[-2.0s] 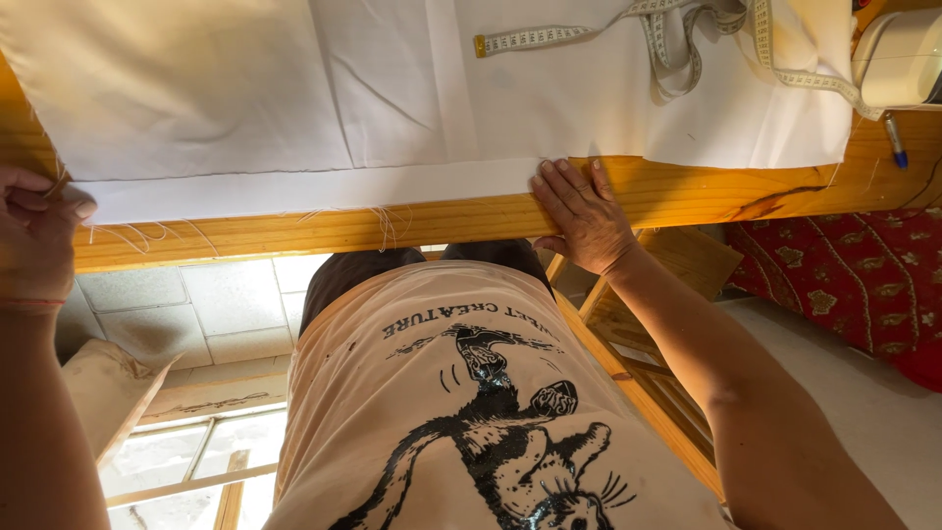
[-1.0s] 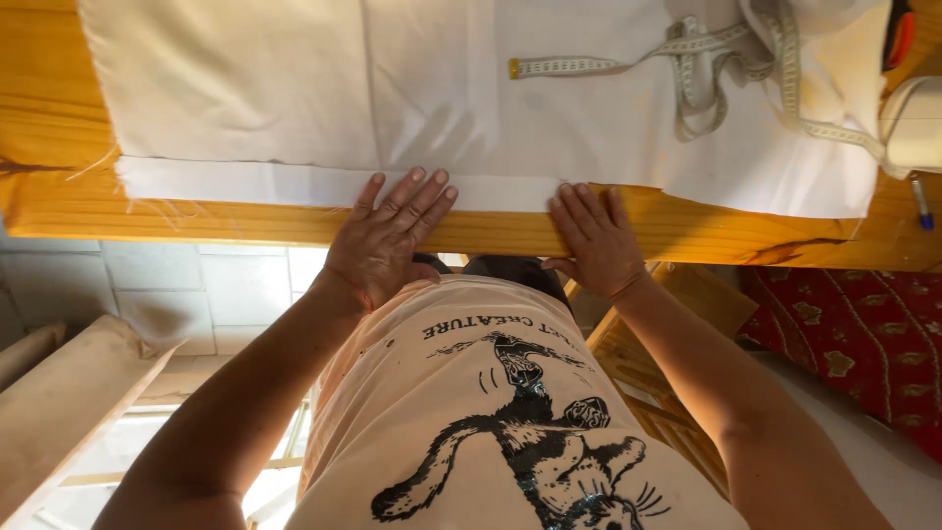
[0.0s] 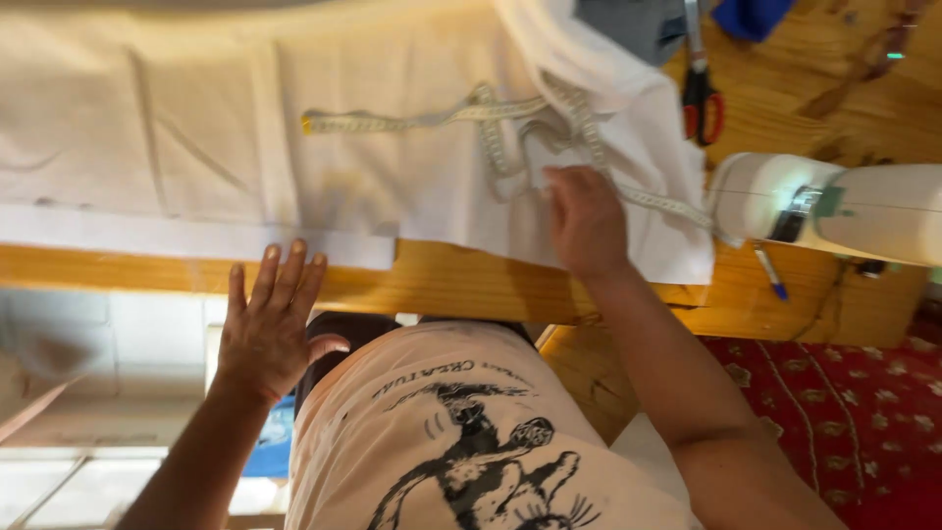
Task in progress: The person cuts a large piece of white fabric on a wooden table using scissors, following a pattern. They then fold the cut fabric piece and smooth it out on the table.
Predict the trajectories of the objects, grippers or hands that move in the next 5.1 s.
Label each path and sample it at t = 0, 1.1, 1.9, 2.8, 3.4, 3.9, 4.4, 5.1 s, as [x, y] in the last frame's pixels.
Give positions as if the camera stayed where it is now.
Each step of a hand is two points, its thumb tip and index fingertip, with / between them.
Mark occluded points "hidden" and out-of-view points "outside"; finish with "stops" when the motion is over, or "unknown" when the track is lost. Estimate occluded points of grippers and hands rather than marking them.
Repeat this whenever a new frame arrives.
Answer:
black and red scissors: [699, 81] [791, 114] [474, 258] [430, 249] [416, 248] [406, 250] [401, 246] [387, 240]
left hand: [348, 347]/[319, 260] [323, 279]/[330, 254] [413, 328]/[375, 250] stops
right hand: [553, 198]/[545, 174] [799, 164]/[819, 154] [521, 286]/[524, 268] [473, 275]/[482, 256] [461, 272]/[470, 256] [452, 275]/[462, 260] [448, 269]/[458, 255] [434, 263]/[445, 247]

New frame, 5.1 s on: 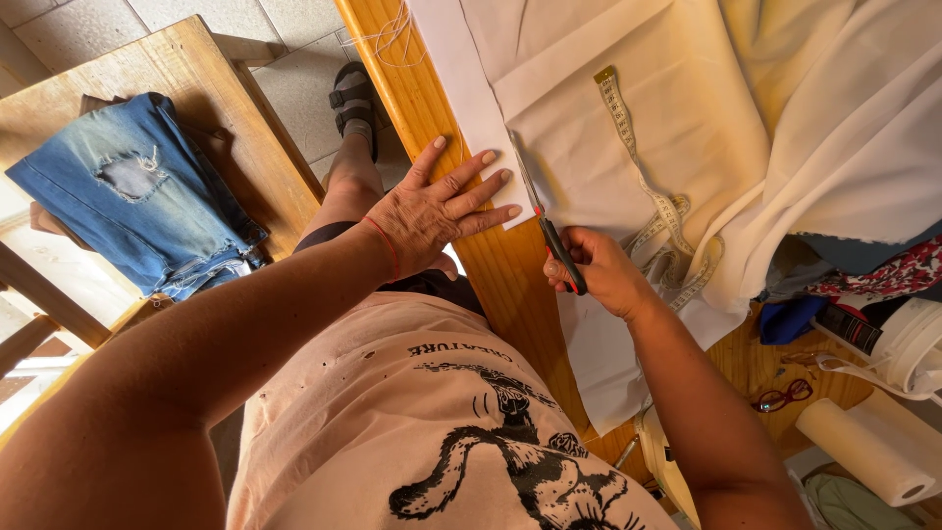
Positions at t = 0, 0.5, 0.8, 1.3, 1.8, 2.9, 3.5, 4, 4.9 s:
black and red scissors: [542, 216] [540, 215] [540, 213] [536, 204] [532, 196] [526, 171] [524, 167] [520, 157] [510, 133]
right hand: [539, 266]/[551, 263] [538, 267]/[550, 264] [538, 264]/[550, 260] [535, 255]/[547, 253] [531, 247]/[543, 247] [522, 227]/[537, 225] [522, 221]/[538, 220] [518, 215]/[532, 215] [508, 194]/[525, 195]

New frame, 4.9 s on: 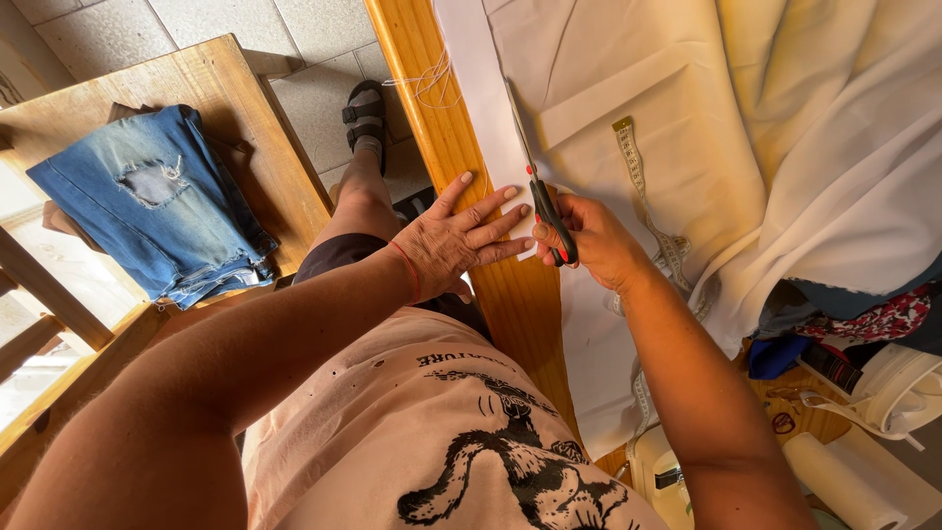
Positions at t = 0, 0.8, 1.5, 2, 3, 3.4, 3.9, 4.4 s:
black and red scissors: [533, 174] [529, 161] [525, 145] [519, 133] [514, 106] [511, 94] [508, 80] [502, 64]
right hand: [528, 230]/[542, 231] [526, 216]/[541, 219] [521, 203]/[537, 207] [514, 190]/[534, 200] [507, 166]/[530, 175] [508, 155]/[530, 166] [503, 140]/[524, 150] [497, 126]/[518, 137]

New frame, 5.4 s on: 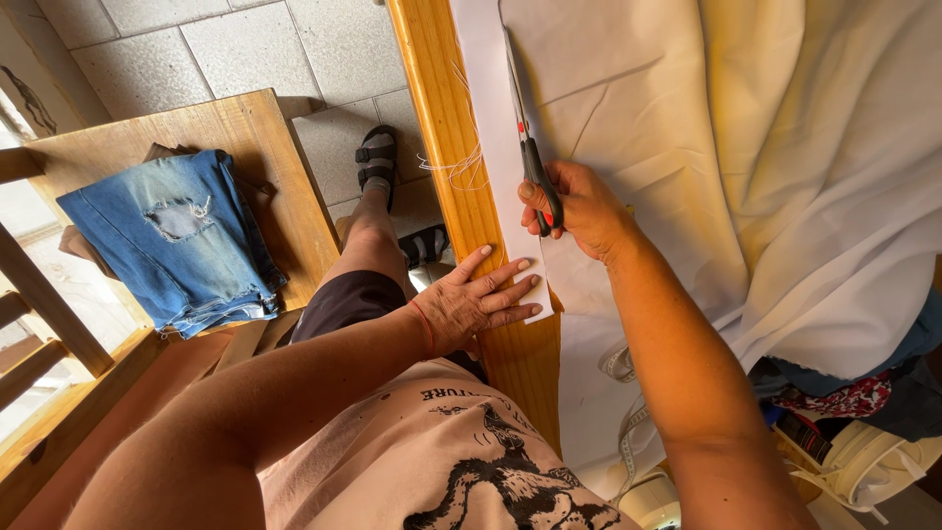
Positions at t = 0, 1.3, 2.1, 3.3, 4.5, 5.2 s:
black and red scissors: [524, 132] [518, 90] [519, 61] [519, 51] [503, 20] outside
right hand: [516, 187]/[530, 197] [510, 143]/[529, 161] [507, 118]/[530, 137] [509, 110]/[536, 128] [491, 78]/[519, 101] [480, 55]/[510, 81]

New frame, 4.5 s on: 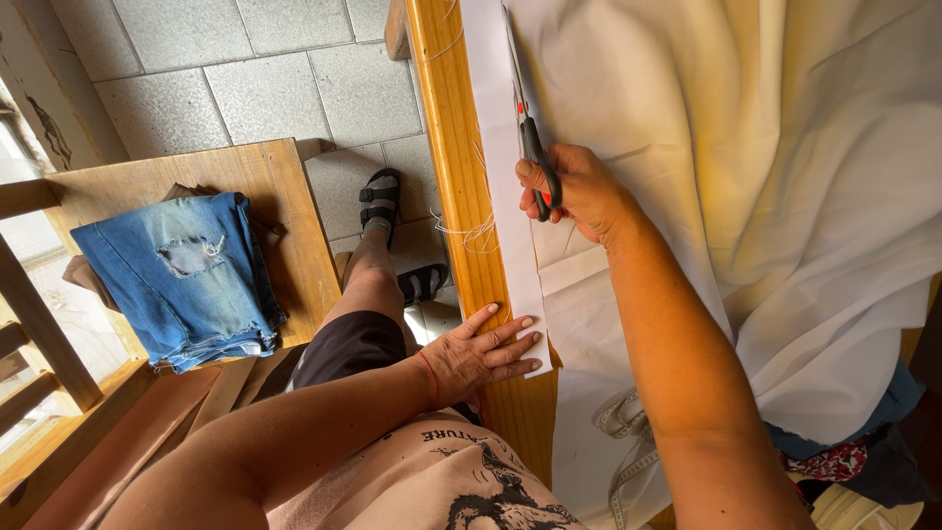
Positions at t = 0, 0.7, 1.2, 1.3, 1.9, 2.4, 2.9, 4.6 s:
black and red scissors: [523, 113] [520, 94] [516, 79] [515, 73] [515, 61] [513, 45] [513, 23] outside
narrow white fabric strip: [500, 147] [500, 147] [500, 147] [500, 147] [500, 147] [500, 147] [500, 147] [477, 125]
left hand: [472, 411]/[533, 364] [473, 410]/[534, 364] [472, 410]/[534, 364] [472, 409]/[534, 364] [473, 410]/[534, 364] [475, 408]/[538, 365] [477, 407]/[539, 365] [588, 73]/[601, 48]
right hand: [509, 161]/[532, 180] [501, 142]/[525, 163] [497, 127]/[521, 150] [496, 120]/[520, 143] [498, 107]/[518, 134] [503, 96]/[519, 121] [505, 71]/[519, 102] outside

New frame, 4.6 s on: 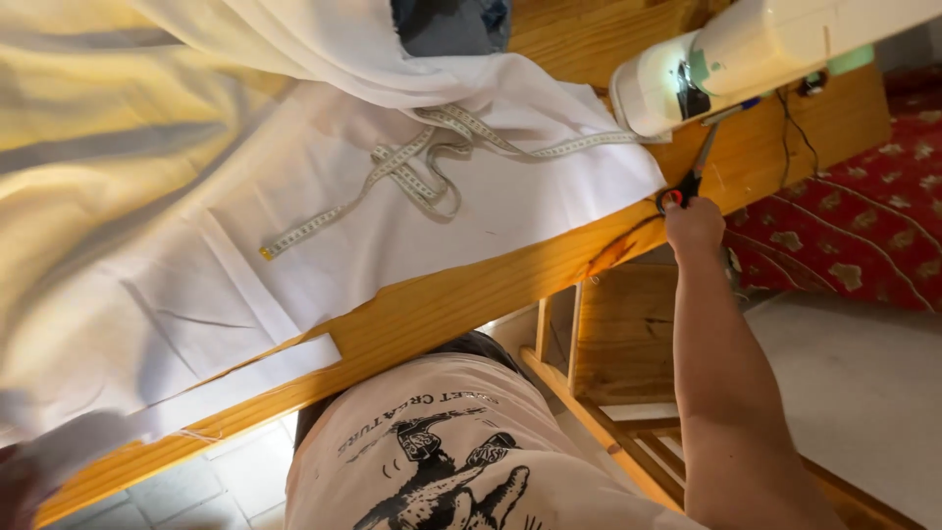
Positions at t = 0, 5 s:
black and red scissors: [693, 174] [672, 226]
narrow white fabric strip: [184, 409] [325, 347]
right hand: [666, 208]/[681, 214] [570, 276]/[580, 275]

